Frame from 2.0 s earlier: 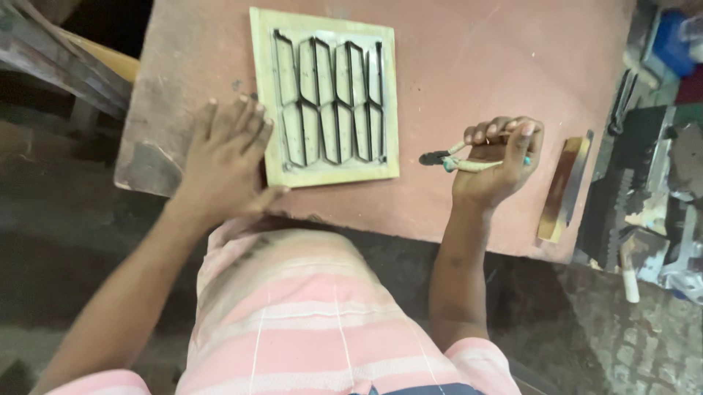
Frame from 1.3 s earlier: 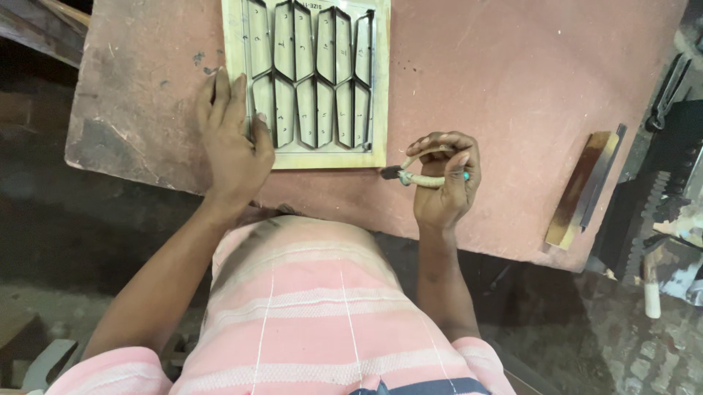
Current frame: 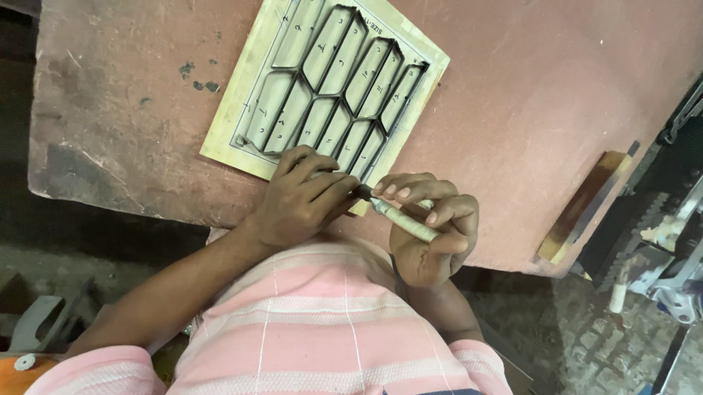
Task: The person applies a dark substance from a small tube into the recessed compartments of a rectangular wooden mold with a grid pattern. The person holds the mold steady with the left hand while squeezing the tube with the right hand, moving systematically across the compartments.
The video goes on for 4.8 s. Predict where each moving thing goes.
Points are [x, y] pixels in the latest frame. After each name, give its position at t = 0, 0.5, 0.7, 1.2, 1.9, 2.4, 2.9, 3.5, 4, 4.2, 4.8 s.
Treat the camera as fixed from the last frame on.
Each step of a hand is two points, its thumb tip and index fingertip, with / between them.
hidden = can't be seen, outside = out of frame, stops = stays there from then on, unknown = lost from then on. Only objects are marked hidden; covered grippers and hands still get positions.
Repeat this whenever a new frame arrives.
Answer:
wooden mold board with metal grid: [327, 97] [327, 96] [327, 94] [324, 96] [315, 103] [327, 107] [332, 97] [331, 95] [329, 97] stops
pliers with tape-wrapped handles: [403, 208] [402, 208] [401, 206] [395, 202] [382, 215] [388, 176] [414, 198] [371, 254] [405, 215] [401, 213] [392, 212]
left hand: [354, 200]/[353, 175] [353, 200]/[351, 176] [353, 201]/[350, 177] [352, 198]/[350, 178] [320, 145]/[306, 102] [315, 118]/[286, 67] [321, 115]/[296, 68] [321, 121]/[299, 69] [356, 197]/[353, 179] stops
right hand: [461, 248]/[429, 220] [461, 243]/[426, 215] [459, 237]/[426, 211] [457, 218]/[426, 190] [433, 225]/[399, 196] [402, 131]/[400, 139] [493, 213]/[464, 178] [376, 292]/[386, 269] [465, 237]/[436, 205] [461, 235]/[435, 201] [437, 218]/[403, 186]

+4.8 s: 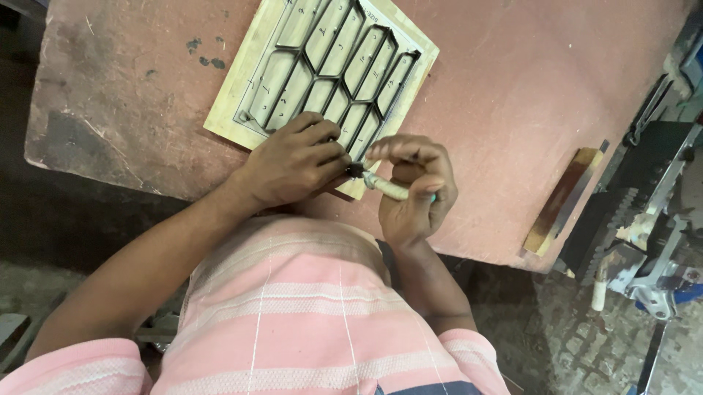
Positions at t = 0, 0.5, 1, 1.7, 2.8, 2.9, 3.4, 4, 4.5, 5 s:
pliers with tape-wrapped handles: [391, 180] [385, 139] [403, 190] [387, 210] [397, 179] [397, 177] [391, 182] [402, 146] [402, 190] [410, 199]
left hand: [347, 178]/[343, 162] [339, 188]/[359, 120] [351, 184]/[352, 161] [349, 185]/[349, 164] [352, 181]/[346, 162] [352, 181]/[346, 161] [350, 184]/[346, 164] [341, 189]/[362, 133] [352, 183]/[354, 159] [352, 184]/[353, 164]
right hand: [435, 182]/[401, 157] [407, 70]/[398, 100] [459, 214]/[435, 182] [417, 236]/[398, 215] [452, 191]/[421, 170] [452, 189]/[422, 168] [418, 178]/[399, 164] [445, 99]/[433, 87] [459, 208]/[438, 179] [470, 227]/[445, 199]

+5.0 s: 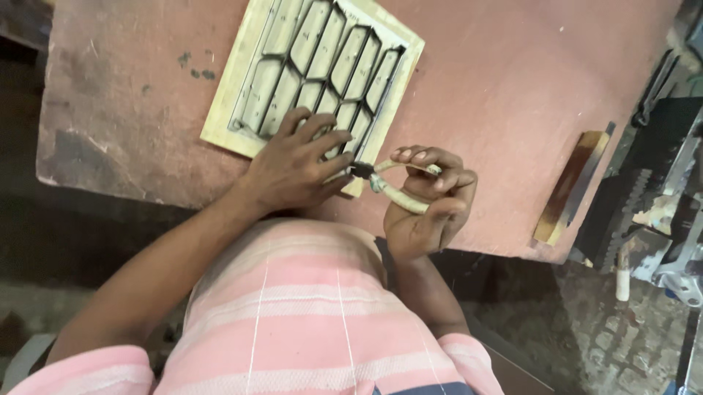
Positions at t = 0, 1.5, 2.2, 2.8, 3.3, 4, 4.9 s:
wooden mold board with metal grid: [314, 80] [313, 85] [317, 85] [317, 82] [318, 81] [319, 82] [316, 105]
pliers with tape-wrapped handles: [399, 184] [384, 193] [400, 171] [437, 166] [425, 166] [428, 153] [436, 158]
left hand: [347, 178]/[346, 157] [306, 125]/[263, 66] [302, 123]/[263, 70] [300, 122]/[267, 69] [298, 123]/[269, 72] [301, 128]/[275, 75] [375, 174]/[380, 145]
right hand: [460, 207]/[435, 182] [392, 208]/[392, 205] [442, 183]/[440, 147] [440, 176]/[501, 126] [441, 173]/[447, 152] [471, 127]/[449, 119] [487, 188]/[466, 169]

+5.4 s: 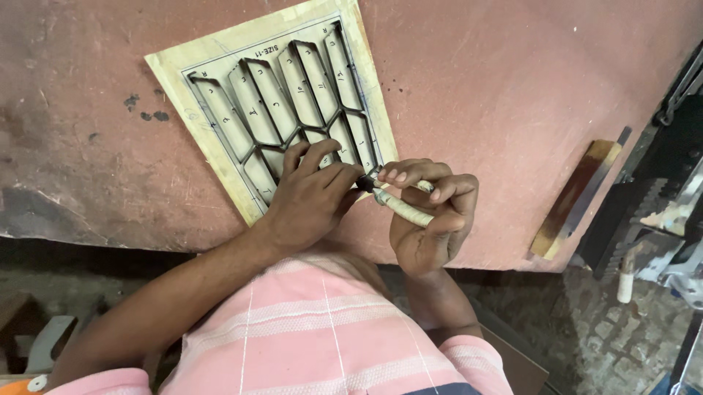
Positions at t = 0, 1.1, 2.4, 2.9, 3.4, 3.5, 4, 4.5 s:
pliers with tape-wrapped handles: [404, 197] [388, 226] [396, 224] [404, 203] [397, 199] [395, 199] stops
left hand: [358, 192]/[361, 171] [335, 208]/[303, 142] [357, 191]/[358, 175] [356, 189]/[355, 173] stops
right hand: [458, 228]/[432, 198] [369, 270]/[392, 245] [431, 252]/[426, 221] [462, 221]/[439, 190] [447, 210]/[427, 166] [447, 209]/[416, 160] [445, 206]/[407, 166] [444, 211]/[407, 163]

